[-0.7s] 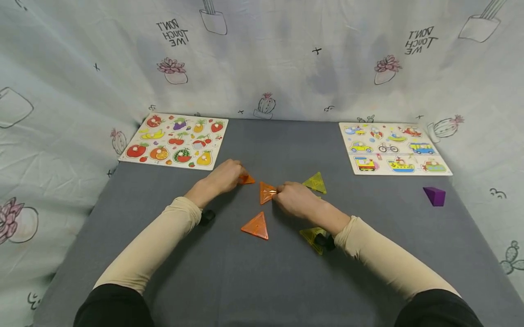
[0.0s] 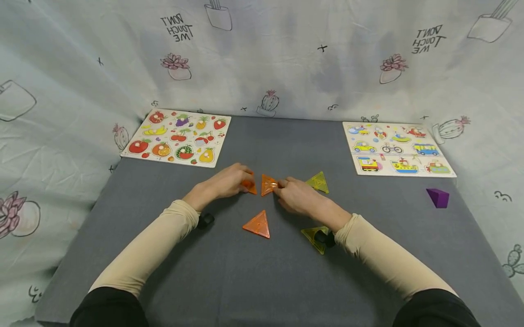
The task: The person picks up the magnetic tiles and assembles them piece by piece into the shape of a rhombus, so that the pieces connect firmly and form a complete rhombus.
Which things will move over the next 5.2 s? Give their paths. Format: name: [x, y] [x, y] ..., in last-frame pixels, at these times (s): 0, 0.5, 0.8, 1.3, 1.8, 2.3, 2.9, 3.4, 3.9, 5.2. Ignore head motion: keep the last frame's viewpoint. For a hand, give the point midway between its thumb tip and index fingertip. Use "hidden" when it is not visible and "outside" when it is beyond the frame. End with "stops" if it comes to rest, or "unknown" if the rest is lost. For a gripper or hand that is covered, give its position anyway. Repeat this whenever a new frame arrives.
orange triangular magnetic tile: [259, 225] [259, 225] [259, 225] [259, 225] [259, 225] [263, 227] [259, 224] [234, 202] [236, 180] [252, 183]
left hand: [248, 190] [254, 187] [254, 188] [258, 188] [255, 187] [263, 225] [256, 227] [232, 200] [231, 176] [256, 177]
right hand: [275, 198] [272, 193] [270, 192] [263, 186] [262, 195] [265, 195] [267, 193] unknown

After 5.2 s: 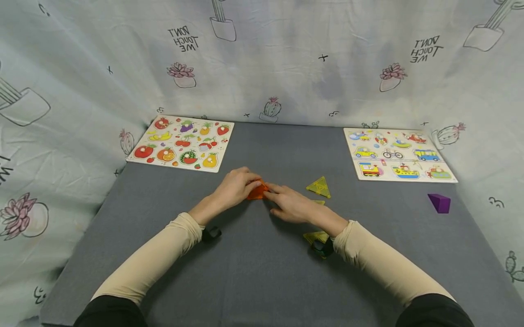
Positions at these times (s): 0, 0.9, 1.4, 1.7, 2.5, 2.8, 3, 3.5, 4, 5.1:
yellow triangular magnetic tile: [319, 187] [315, 188] [319, 184] [324, 183] [335, 184] [333, 188] [327, 192] [321, 193] [323, 190] [327, 189]
yellow triangular magnetic tile: [320, 203] [320, 203] [316, 207] [311, 201] [310, 199] [312, 198] [313, 198] [314, 198] [313, 197] [318, 196]
yellow triangular magnetic tile: [317, 241] [317, 241] [317, 241] [317, 241] [317, 241] [317, 241] [317, 241] [317, 241] [317, 241] [298, 212]
left hand: [259, 182] [292, 197] [305, 214] [301, 211] [302, 209] [304, 208] [304, 208] [304, 209] [315, 231] [293, 213]
right hand: [264, 203] [314, 186] [320, 188] [325, 187] [332, 185] [331, 187] [326, 190] [316, 190] [323, 194] [329, 192]

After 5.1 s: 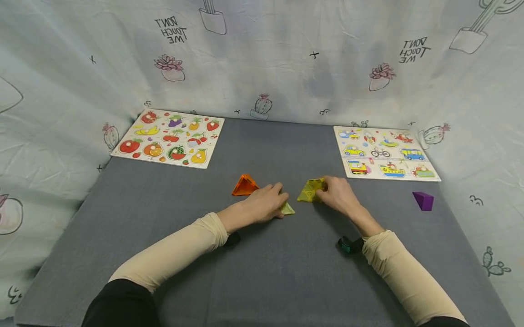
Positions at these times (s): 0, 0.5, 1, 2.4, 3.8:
orange triangular magnetic tile: [244, 188] [244, 188] [244, 188] [244, 188] [251, 197]
orange triangular magnetic tile: [241, 183] [241, 183] [241, 183] [241, 183] [249, 190]
yellow triangular magnetic tile: [316, 186] [315, 188] [313, 191] [306, 194] [305, 196]
yellow triangular magnetic tile: [287, 209] [285, 197] [291, 191] [298, 194] [297, 193]
left hand: [282, 211] [280, 191] [287, 188] [283, 181] [252, 187]
right hand: [318, 190] [318, 193] [313, 195] [301, 191] [301, 191]

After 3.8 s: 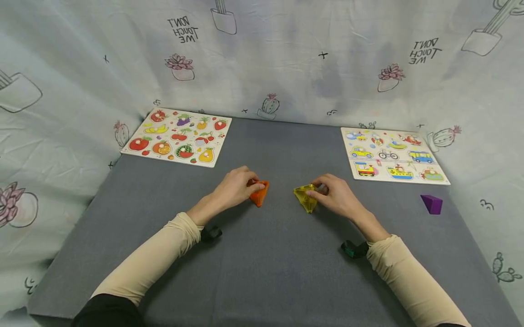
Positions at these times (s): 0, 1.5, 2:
orange triangular magnetic tile: [258, 196] [273, 202] [275, 202]
orange triangular magnetic tile: [264, 189] [277, 195] [279, 195]
orange triangular magnetic tile: [255, 189] [270, 193] [272, 193]
yellow triangular magnetic tile: [311, 196] [296, 195] [294, 195]
yellow triangular magnetic tile: [307, 203] [292, 204] [290, 203]
yellow triangular magnetic tile: [303, 193] [291, 194] [290, 192]
left hand: [258, 186] [267, 197] [269, 198]
right hand: [307, 191] [296, 200] [296, 201]

